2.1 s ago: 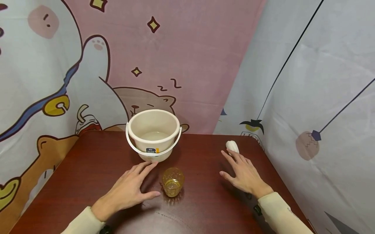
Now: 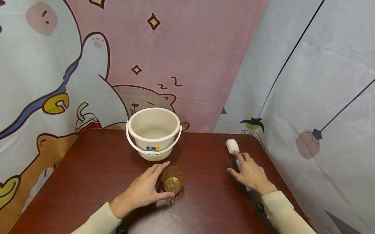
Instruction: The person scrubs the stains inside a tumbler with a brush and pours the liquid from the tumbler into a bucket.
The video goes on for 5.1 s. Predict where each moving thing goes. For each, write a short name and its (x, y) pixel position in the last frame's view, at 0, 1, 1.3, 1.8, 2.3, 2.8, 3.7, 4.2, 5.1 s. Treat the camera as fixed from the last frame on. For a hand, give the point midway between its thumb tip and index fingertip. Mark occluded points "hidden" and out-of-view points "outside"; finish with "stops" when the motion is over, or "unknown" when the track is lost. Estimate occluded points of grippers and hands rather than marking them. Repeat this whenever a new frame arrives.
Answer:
blue-handled brush with white sponge head: (238, 164) (238, 164) (237, 163) (238, 163) (244, 164) (247, 163) (247, 161) (232, 163) (208, 163)
right hand: (235, 161) (241, 165) (242, 167) (243, 169) (244, 168) (248, 169) (245, 164) (239, 161) (229, 158)

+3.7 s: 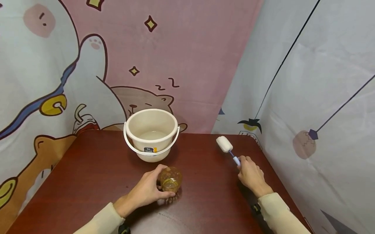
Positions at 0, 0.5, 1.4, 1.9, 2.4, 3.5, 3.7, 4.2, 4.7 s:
blue-handled brush with white sponge head: (237, 161) (230, 160) (218, 156) (212, 155) (206, 156) (200, 156) (200, 156) (196, 156) (189, 156)
right hand: (243, 164) (236, 161) (226, 159) (221, 158) (214, 156) (209, 151) (208, 151) (203, 151) (195, 151)

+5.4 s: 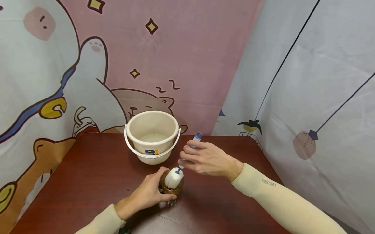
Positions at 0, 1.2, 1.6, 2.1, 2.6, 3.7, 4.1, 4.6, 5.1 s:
blue-handled brush with white sponge head: (183, 164) (179, 171) (180, 168) (178, 165) (181, 167) (182, 165) (180, 164) (176, 164) (177, 166)
right hand: (188, 159) (184, 164) (184, 163) (184, 162) (185, 161) (187, 164) (186, 162) (179, 162) (178, 162)

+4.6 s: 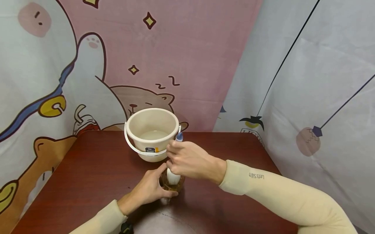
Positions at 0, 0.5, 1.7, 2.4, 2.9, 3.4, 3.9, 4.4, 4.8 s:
blue-handled brush with white sponge head: (176, 162) (177, 163) (180, 166) (180, 166) (180, 168) (184, 161) (183, 164) (180, 167) (177, 166)
right hand: (179, 160) (179, 159) (184, 165) (182, 165) (181, 166) (188, 162) (186, 165) (183, 167) (180, 168)

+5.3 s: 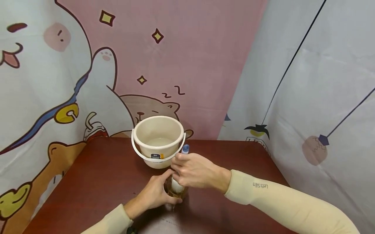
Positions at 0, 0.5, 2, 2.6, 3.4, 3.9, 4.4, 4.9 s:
right hand: (183, 171) (183, 170) (188, 171) (185, 173) (185, 169) (186, 167) (193, 168) (193, 172)

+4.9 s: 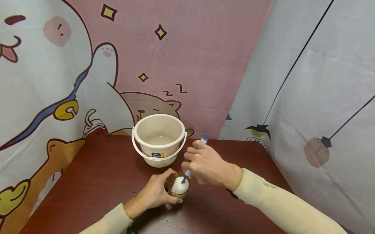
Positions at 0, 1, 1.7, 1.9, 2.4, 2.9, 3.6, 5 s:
right hand: (194, 172) (191, 168) (189, 168) (187, 168) (187, 165) (187, 169) (186, 169) (187, 165)

